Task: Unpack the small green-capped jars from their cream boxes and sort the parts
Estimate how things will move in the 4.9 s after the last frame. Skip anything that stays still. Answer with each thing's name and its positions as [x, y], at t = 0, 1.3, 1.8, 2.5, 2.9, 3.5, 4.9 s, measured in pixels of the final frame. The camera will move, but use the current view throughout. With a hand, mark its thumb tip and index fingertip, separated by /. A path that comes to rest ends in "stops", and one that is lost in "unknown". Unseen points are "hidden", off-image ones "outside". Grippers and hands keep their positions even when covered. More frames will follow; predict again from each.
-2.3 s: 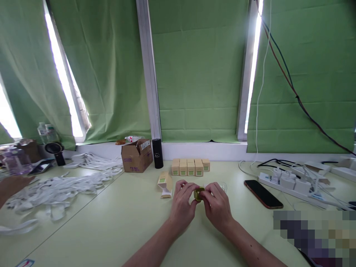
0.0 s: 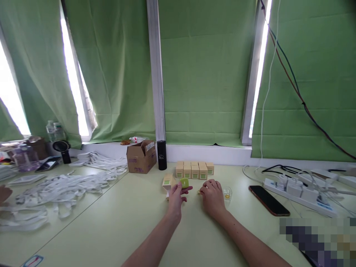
left hand: [182, 181]/[183, 187] [180, 195]/[185, 196] [179, 195]/[184, 190] [177, 196]/[182, 186] [176, 197]/[181, 184] [201, 209]/[206, 197] [204, 217]/[207, 212]
right hand: [205, 192]/[200, 194] [212, 192]/[209, 186] [217, 192]/[214, 189] [221, 196]/[216, 186] [220, 194]/[215, 186] [223, 182]/[220, 177] [210, 171]/[211, 165]

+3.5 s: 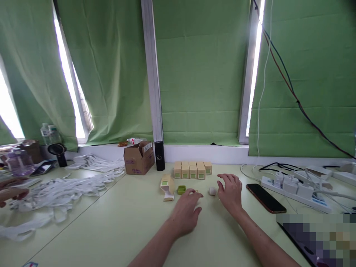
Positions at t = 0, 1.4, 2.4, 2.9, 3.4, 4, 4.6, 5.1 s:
cream box with green label: [209, 168] [208, 169] [205, 195] [202, 204] [202, 205] [200, 203] [199, 200] [199, 198]
left hand: [199, 209]/[204, 197] [202, 217]/[205, 211] [190, 196]/[195, 190] [190, 202]/[198, 192] [190, 206]/[196, 197] [193, 209]/[194, 188] [196, 208]/[194, 193] [196, 203]/[198, 193]
right hand: [221, 182]/[217, 177] [208, 170]/[208, 164] [206, 196]/[207, 183] [209, 215]/[204, 195] [210, 212]/[206, 195] [213, 200]/[210, 193] [213, 199]/[210, 192] [210, 202]/[208, 191]

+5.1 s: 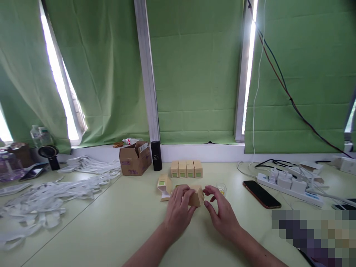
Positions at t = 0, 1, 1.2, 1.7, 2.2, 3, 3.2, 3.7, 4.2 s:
green jar cap with yellow loop: hidden hidden hidden hidden [200, 198] [200, 198] [199, 197] [203, 196] [207, 194]
left hand: [193, 203]/[195, 192] [196, 204]/[203, 199] [195, 205]/[201, 198] [197, 208]/[198, 195] [198, 208]/[200, 188] [197, 205]/[198, 186] [195, 204]/[197, 187] [196, 204]/[203, 191] [192, 201]/[197, 186]
right hand: [207, 201]/[205, 189] [208, 210]/[203, 192] [211, 208]/[205, 191] [210, 198]/[207, 188] [214, 200]/[206, 192] [212, 200]/[204, 194] [210, 199]/[205, 197] [205, 197]/[207, 204] [213, 189]/[212, 193]

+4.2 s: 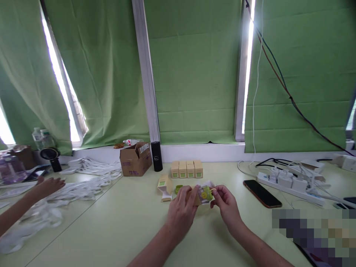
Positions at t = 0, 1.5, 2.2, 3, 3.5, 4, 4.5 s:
cream box with green label: [196, 197] [189, 187] [196, 182] stops
green jar cap with yellow loop: [207, 194] [200, 218] stops
clear jar base: [202, 195] [200, 229] stops
left hand: [192, 201]/[198, 186] [183, 186]/[187, 183] [190, 196]/[189, 181] [192, 194]/[190, 182] [192, 194]/[190, 182] [191, 198]/[190, 183] [189, 199]/[190, 183]
right hand: [213, 189]/[213, 193] [200, 193]/[198, 189] [199, 185]/[197, 188] [199, 188]/[197, 187] [197, 191]/[197, 187] [197, 192]/[197, 187] [199, 187]/[198, 188]

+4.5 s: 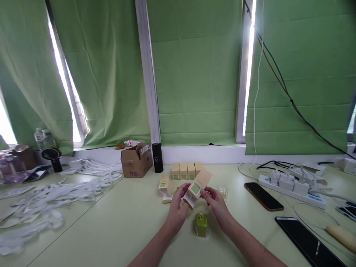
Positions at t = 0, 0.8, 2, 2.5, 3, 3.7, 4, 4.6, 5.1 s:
cream box with green label: [198, 185] [198, 186] [196, 190] [196, 196] [175, 173] [152, 187] [154, 187] stops
left hand: [190, 201]/[191, 185] [189, 194]/[189, 186] [191, 192]/[190, 191] [179, 195]/[187, 195] [171, 182]/[169, 181] [150, 186]/[147, 188] [154, 186]/[151, 191] [152, 183]/[148, 185] [188, 195]/[191, 187]
right hand: [201, 189]/[199, 190] [200, 190]/[198, 192] [200, 191]/[196, 194] [205, 191]/[204, 195] [207, 189]/[203, 194] [206, 191]/[202, 195] [206, 190]/[202, 195] [206, 191]/[202, 195] [203, 196]/[202, 199]

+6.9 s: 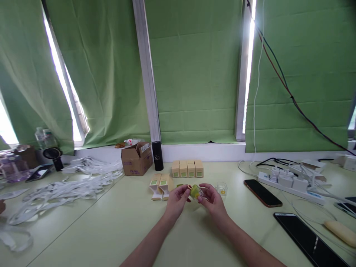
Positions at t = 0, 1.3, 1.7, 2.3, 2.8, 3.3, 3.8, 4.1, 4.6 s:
green jar cap with yellow loop: [195, 191] [187, 188] [184, 187] [187, 189] stops
clear jar base: [198, 195] [198, 196] [208, 183] [232, 186] [228, 189] [225, 189] [224, 187] [224, 188] hidden
left hand: [191, 190]/[192, 189] [183, 186]/[182, 189] [181, 184]/[179, 188] [184, 184]/[181, 189] stops
right hand: [197, 196]/[200, 187] [200, 202]/[199, 185] [208, 188]/[209, 176] [236, 189]/[230, 182] [231, 193]/[224, 185] [227, 189]/[223, 185] [228, 188]/[222, 183] [227, 187]/[222, 183] [216, 186]/[210, 178]

